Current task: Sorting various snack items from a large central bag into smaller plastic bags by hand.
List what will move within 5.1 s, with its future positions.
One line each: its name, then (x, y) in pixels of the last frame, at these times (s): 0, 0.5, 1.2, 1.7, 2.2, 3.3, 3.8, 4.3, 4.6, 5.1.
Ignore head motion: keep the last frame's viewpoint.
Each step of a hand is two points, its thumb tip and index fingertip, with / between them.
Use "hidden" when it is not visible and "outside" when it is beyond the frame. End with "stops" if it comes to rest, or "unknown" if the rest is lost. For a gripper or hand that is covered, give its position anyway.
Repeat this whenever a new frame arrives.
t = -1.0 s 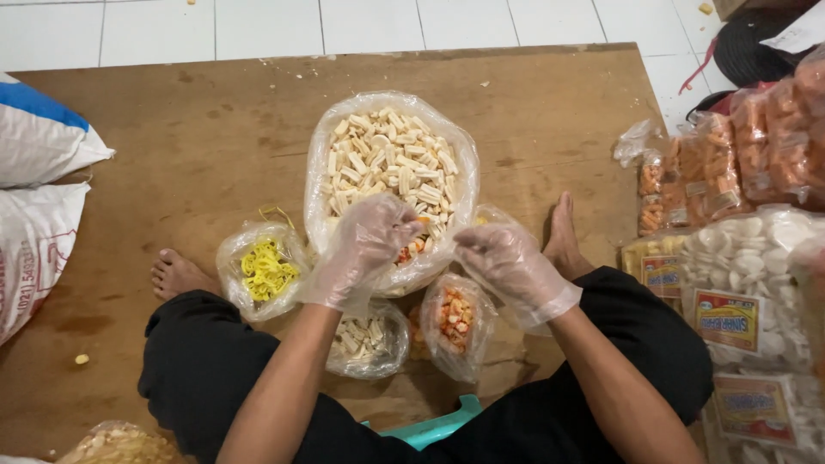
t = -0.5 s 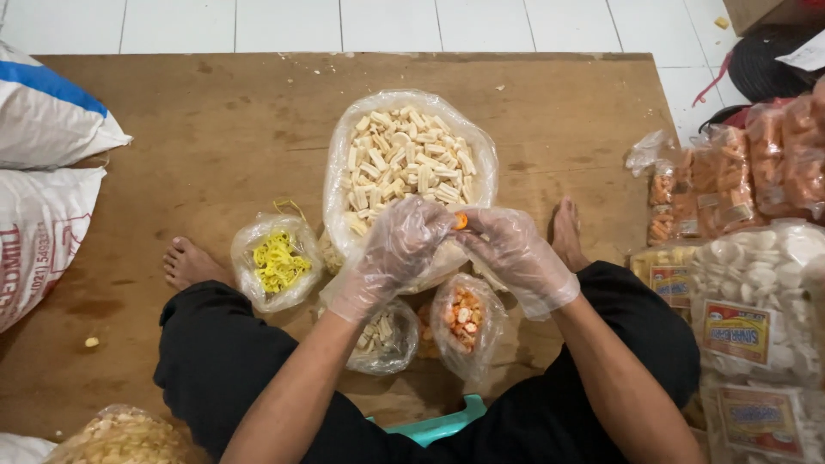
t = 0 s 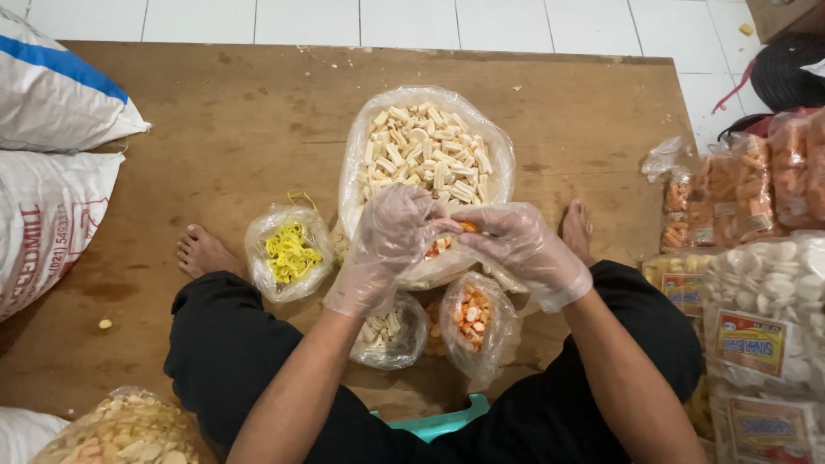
small orange snack piece: hidden hidden hidden hidden hidden (447, 206) (453, 207) (467, 226) hidden hidden
left hand: (452, 215)/(435, 222) (408, 198)/(407, 218) (425, 211)/(423, 222) (397, 213)/(415, 213) (424, 248)/(417, 242) (454, 218)/(440, 186) (445, 193)/(434, 181) (408, 221)/(425, 217) (423, 225)/(430, 223) (434, 220)/(430, 224)
right hand: (455, 242)/(446, 220) (491, 296)/(462, 273) (459, 274)/(445, 253) (482, 208)/(486, 209) (473, 234)/(468, 215) (465, 230)/(458, 210) (495, 207)/(461, 210) (465, 239)/(461, 234) (485, 292)/(475, 284) (471, 277)/(460, 266)

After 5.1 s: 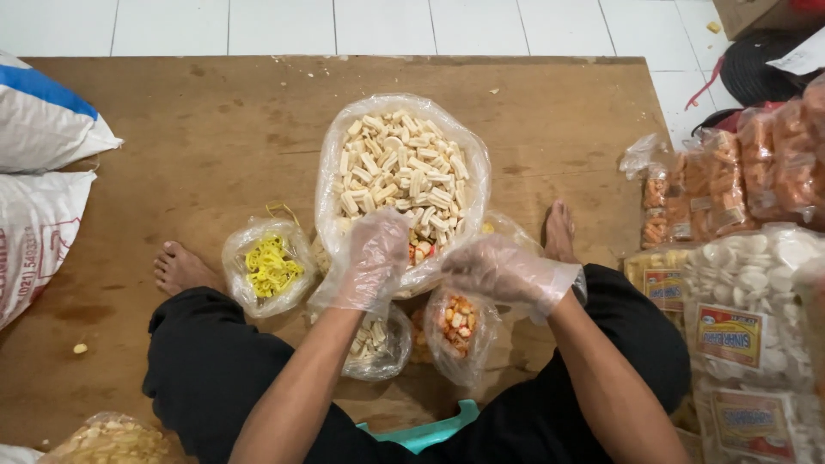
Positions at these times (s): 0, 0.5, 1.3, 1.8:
left hand: (407, 230)/(404, 234) (430, 239)/(436, 244) (412, 239)/(421, 241) (324, 223)/(341, 222)
right hand: (448, 286)/(438, 275) (432, 240)/(426, 230) (448, 245)/(442, 249) (440, 279)/(445, 289)

